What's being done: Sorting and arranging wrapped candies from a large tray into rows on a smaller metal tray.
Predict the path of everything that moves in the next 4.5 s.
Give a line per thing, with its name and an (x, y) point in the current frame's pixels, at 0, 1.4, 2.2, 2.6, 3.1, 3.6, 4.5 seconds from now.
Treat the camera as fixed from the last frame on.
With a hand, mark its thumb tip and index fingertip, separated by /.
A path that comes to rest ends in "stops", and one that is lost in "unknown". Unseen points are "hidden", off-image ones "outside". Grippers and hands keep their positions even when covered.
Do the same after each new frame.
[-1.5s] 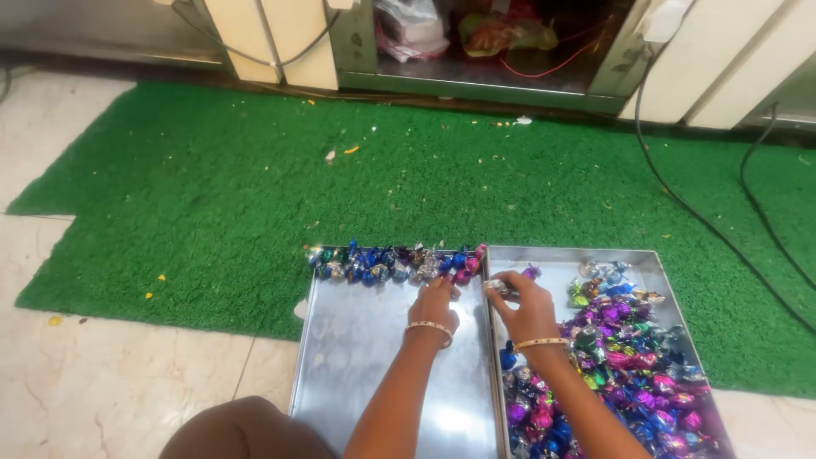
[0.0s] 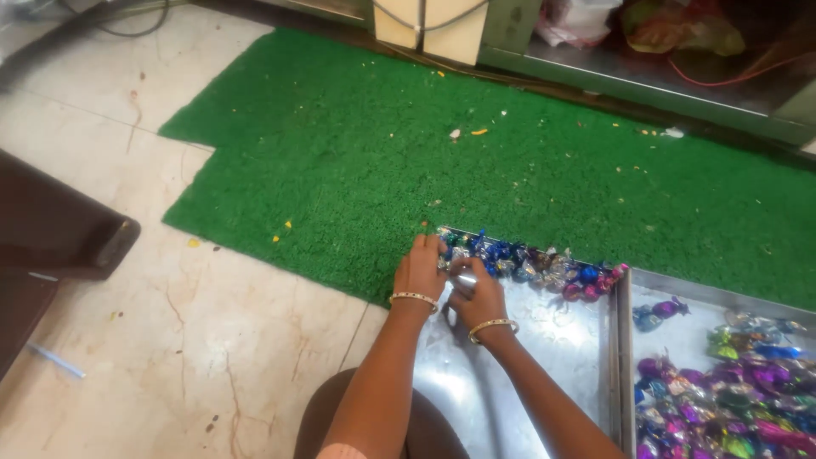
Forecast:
purple wrapped candy: (666, 309) (666, 309) (689, 320) (666, 303) (525, 311) (486, 299) (483, 281)
light blue wrapped candy: (646, 321) hidden hidden (653, 303) hidden hidden (465, 275)
dark silver wrapped candy: (465, 280) hidden hidden hidden (547, 320) (504, 303) (500, 282)
left hand: (438, 270)/(440, 248) (680, 339)/(682, 317) (696, 328)/(696, 302) (661, 315)/(658, 299) (473, 284)/(482, 280) (463, 269)/(474, 261) (460, 284)/(463, 252)
right hand: (453, 292)/(457, 266) (690, 327)/(708, 301) (709, 318)/(718, 314) (694, 302)/(697, 295) (524, 314)/(533, 302) (483, 301)/(491, 290) (479, 284)/(491, 270)

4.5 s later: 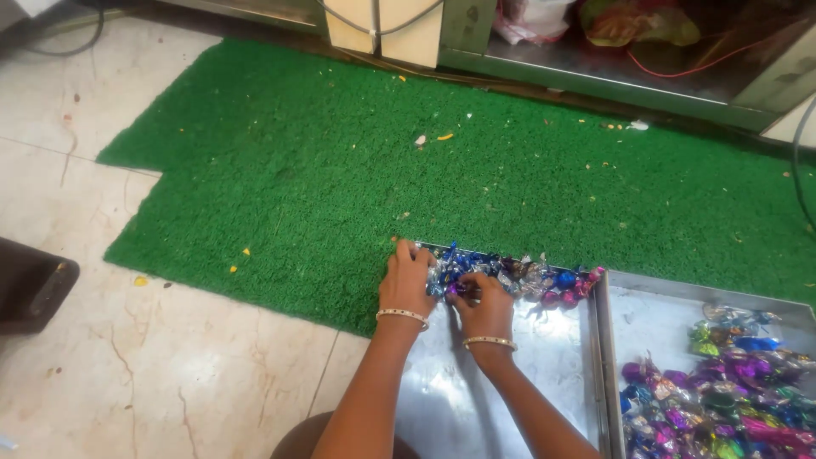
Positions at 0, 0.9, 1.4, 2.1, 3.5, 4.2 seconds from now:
lime green wrapped candy: (704, 344) (704, 344) (704, 344) (704, 344) (653, 311) (480, 312)
dark silver wrapped candy: (472, 293) (538, 301) (679, 330) (738, 348) (732, 328) (545, 331)
left hand: (431, 299)/(430, 265) (488, 303)/(482, 260) (650, 332)/(668, 326) (689, 349)/(697, 316) (657, 337)/(671, 307) (481, 319)/(483, 312)
right hand: (451, 297)/(461, 281) (526, 304)/(527, 297) (675, 332)/(674, 326) (726, 362)/(728, 317) (728, 324)/(734, 306) (529, 331)/(535, 324)

